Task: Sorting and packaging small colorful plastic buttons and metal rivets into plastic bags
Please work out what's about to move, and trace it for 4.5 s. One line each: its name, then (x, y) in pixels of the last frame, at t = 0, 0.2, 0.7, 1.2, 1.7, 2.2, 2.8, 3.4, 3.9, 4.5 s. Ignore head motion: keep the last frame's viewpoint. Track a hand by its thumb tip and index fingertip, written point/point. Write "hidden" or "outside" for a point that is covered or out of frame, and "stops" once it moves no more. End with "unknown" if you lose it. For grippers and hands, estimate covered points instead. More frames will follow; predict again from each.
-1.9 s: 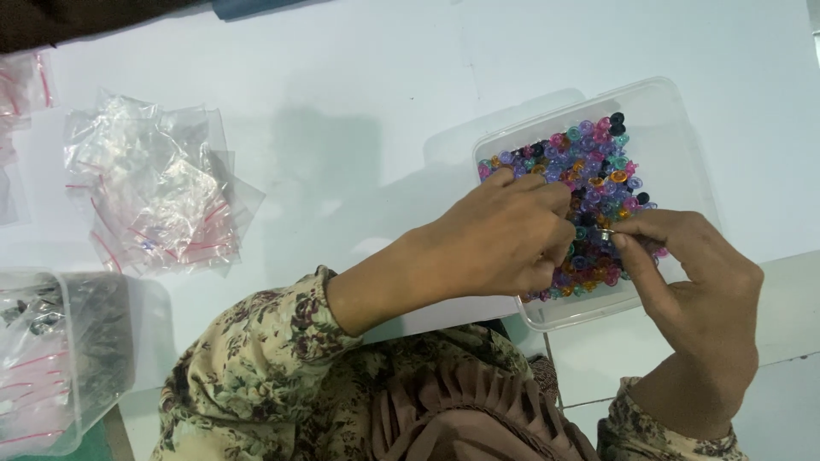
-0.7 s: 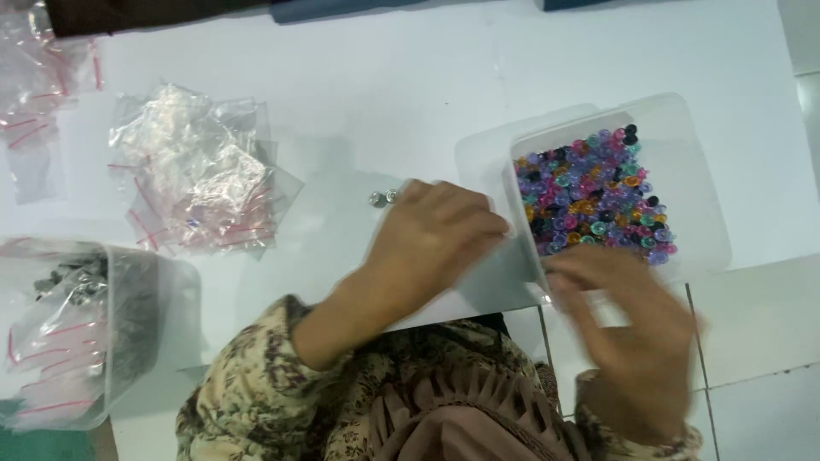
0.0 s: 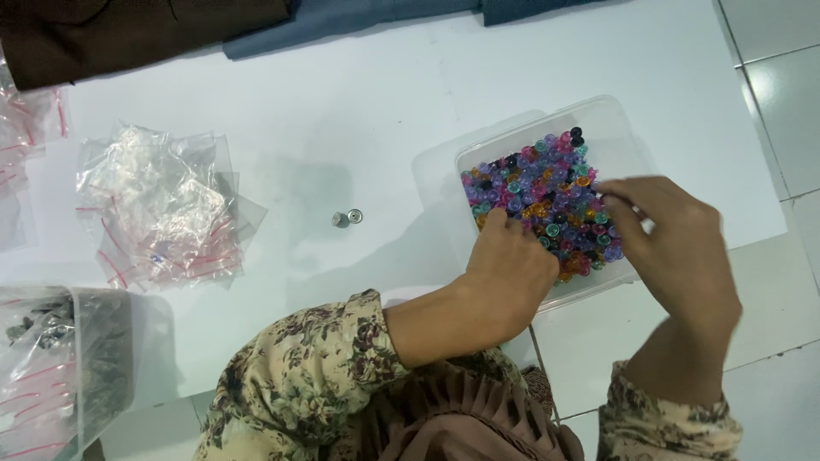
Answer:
dark metal rivet button: hidden hidden (519, 255) (512, 251) (507, 254) (505, 260) (499, 267) (362, 259) (350, 225) (349, 225)
silver metal rivet button: hidden hidden hidden hidden hidden hidden hidden (409, 274) (378, 256) (344, 238)
left hand: (504, 296)/(519, 297) (504, 282)/(517, 283) (506, 258)/(505, 255) (498, 253)/(495, 250) (493, 257)/(494, 253) (492, 263)/(491, 259) (480, 275)/(475, 268) (341, 269)/(342, 267) (324, 236)/(329, 220) (501, 210)/(503, 234)
right hand: (609, 201)/(596, 185) (586, 186)/(582, 197) (590, 202)/(581, 213) (574, 224)/(545, 198) (550, 257)/(520, 231) (557, 270)/(522, 241) (551, 280)/(523, 228) (404, 295)/(387, 278) (361, 258)/(340, 246) (561, 247)/(537, 225)

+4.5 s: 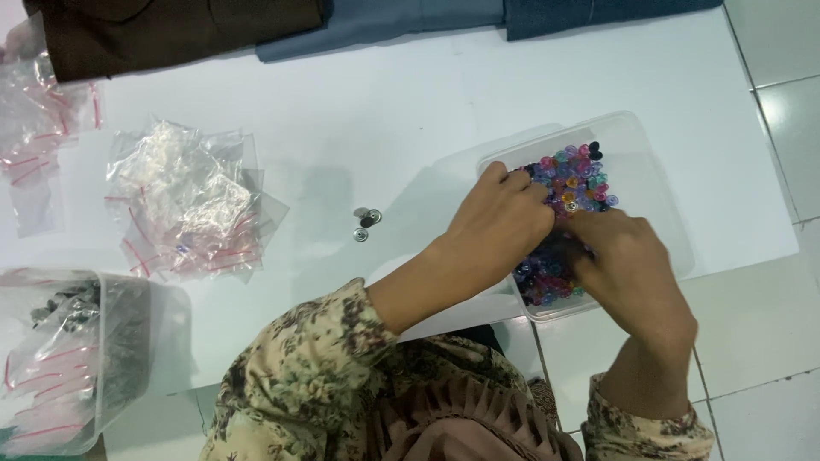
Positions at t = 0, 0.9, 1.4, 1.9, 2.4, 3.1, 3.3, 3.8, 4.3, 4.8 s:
dark metal rivet button: hidden hidden (374, 249) (368, 227) (357, 230) stops
dark metal rivet button: hidden hidden (406, 266) (393, 250) (382, 235) stops
silver metal rivet button: hidden hidden hidden hidden hidden hidden hidden (570, 207) (557, 188) (552, 191)
left hand: (521, 213)/(522, 236) (525, 200)/(524, 222) (363, 254)/(357, 248) (358, 231)/(363, 223) (529, 235)/(539, 224) (550, 204)/(561, 194) (549, 202)/(561, 190) (571, 214)/(574, 201) (553, 190)/(559, 186) (545, 193)/(561, 185)
right hand: (578, 251)/(555, 229) (577, 239)/(554, 219) (409, 270)/(391, 263) (382, 256)/(374, 241) (605, 218)/(594, 202) (592, 215)/(589, 214) (586, 209)/(583, 205) (576, 206)/(563, 199) (578, 188)/(547, 170) (620, 236)/(602, 225)

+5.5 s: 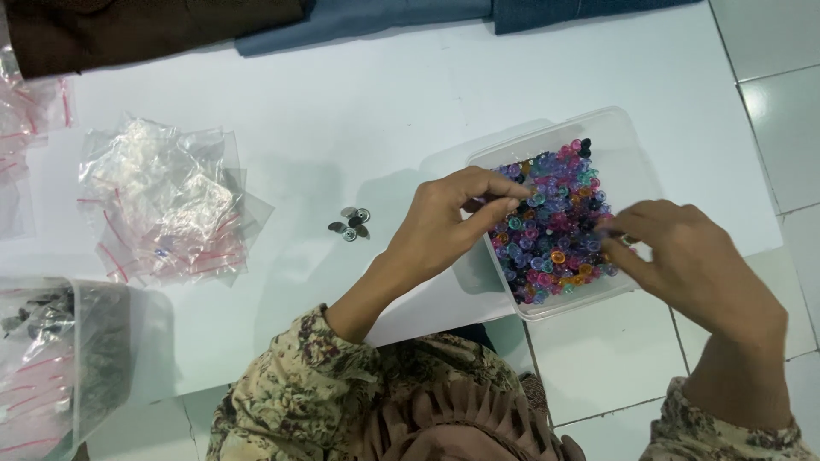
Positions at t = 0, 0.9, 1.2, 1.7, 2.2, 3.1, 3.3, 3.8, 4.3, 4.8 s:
silver metal rivet button: (523, 201) (346, 218) (324, 176) stops
silver metal rivet button: (602, 233) (367, 219) (370, 218) stops
left hand: (512, 203)/(528, 194) (329, 226)/(338, 216) (330, 210)/(337, 194) (479, 198)/(508, 181) (482, 172)/(508, 158) (481, 178)/(505, 165) (481, 178)/(505, 167) (477, 179)/(503, 167) (503, 191)/(510, 163) (507, 184)/(509, 170)
right hand: (605, 248)/(605, 229) (369, 223)/(361, 216) (368, 223)/(354, 208) (532, 204)/(524, 187) (544, 166)/(541, 158) (534, 167)/(552, 166) (535, 170)/(559, 169) (543, 162)/(546, 163) (521, 162)/(522, 171) (538, 144)/(536, 160)

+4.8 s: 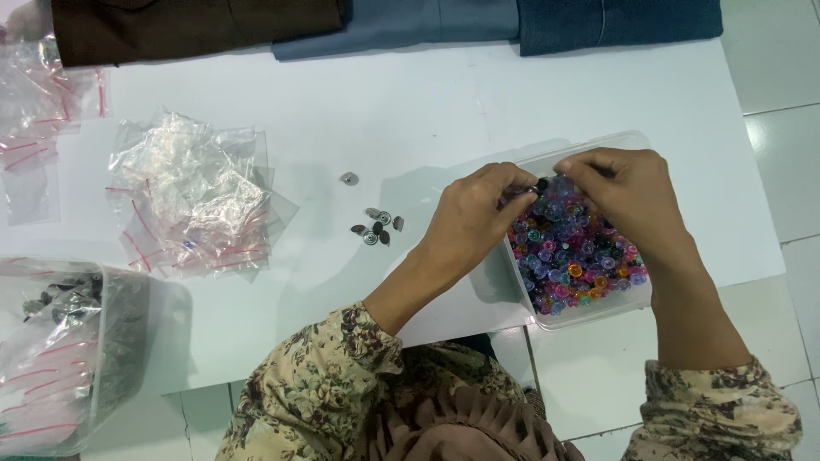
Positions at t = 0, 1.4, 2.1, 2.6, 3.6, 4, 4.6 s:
silver metal rivet button: (534, 191) (521, 193) (366, 217) (345, 214) stops
silver metal rivet button: hidden (528, 180) (371, 222) (372, 219) (374, 213) stops
left hand: (530, 199)/(532, 185) (515, 202)/(521, 187) (350, 230)/(350, 210) (407, 224)/(417, 203) (502, 217)/(524, 200) (502, 214)/(517, 204) (485, 243)/(505, 228)
right hand: (560, 163)/(557, 177) (531, 186)/(528, 175) (381, 232)/(380, 220) (525, 233)/(520, 211) (579, 230)/(556, 207) (528, 257)/(526, 236) (581, 273)/(558, 240)

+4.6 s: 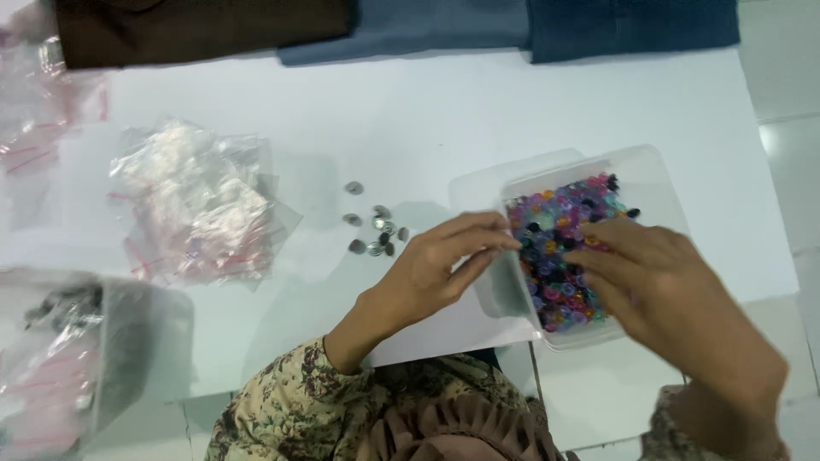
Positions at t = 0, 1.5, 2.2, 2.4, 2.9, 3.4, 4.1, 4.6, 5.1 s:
small clear zip bag with red seal: hidden (159, 229) (271, 314) (324, 267) (343, 205) (327, 210) (297, 205) (302, 196) (315, 200)
left hand: (494, 256)/(516, 242) (183, 292)/(173, 277) (259, 328)/(227, 296) (293, 281)/(289, 274) (353, 194)/(335, 191) (345, 235)/(331, 172) (322, 238)/(311, 176) (324, 224)/(309, 168) (339, 230)/(325, 175)
right hand: (592, 288)/(569, 253) (138, 233)/(148, 227) (290, 305)/(289, 311) (344, 247)/(335, 240) (326, 217)/(335, 199) (330, 231)/(333, 232) (379, 176)/(358, 164) (337, 228)/(344, 215) (360, 192)/(346, 187)

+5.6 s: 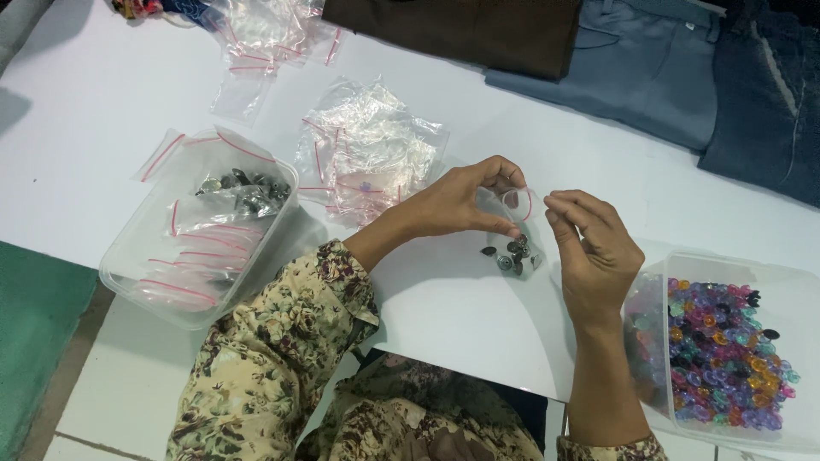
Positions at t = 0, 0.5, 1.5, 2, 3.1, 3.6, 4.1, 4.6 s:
small clear zip bag with red seal: (506, 205) (508, 201) (508, 199) (510, 202) (505, 184) (512, 204) (507, 186) (516, 212)
left hand: (518, 240)/(523, 188) (517, 237)/(521, 185) (519, 230)/(522, 183) (520, 234)/(524, 186) (516, 217)/(515, 167) (521, 236)/(523, 190) (518, 218)/(516, 172) (525, 245)/(529, 199)
right hand: (553, 209)/(552, 200) (564, 205)/(565, 195) (553, 203)/(554, 196) (541, 207)/(542, 197) (505, 252)/(499, 249) (540, 217)/(543, 203) (515, 256)/(502, 252) (543, 219)/(542, 212)

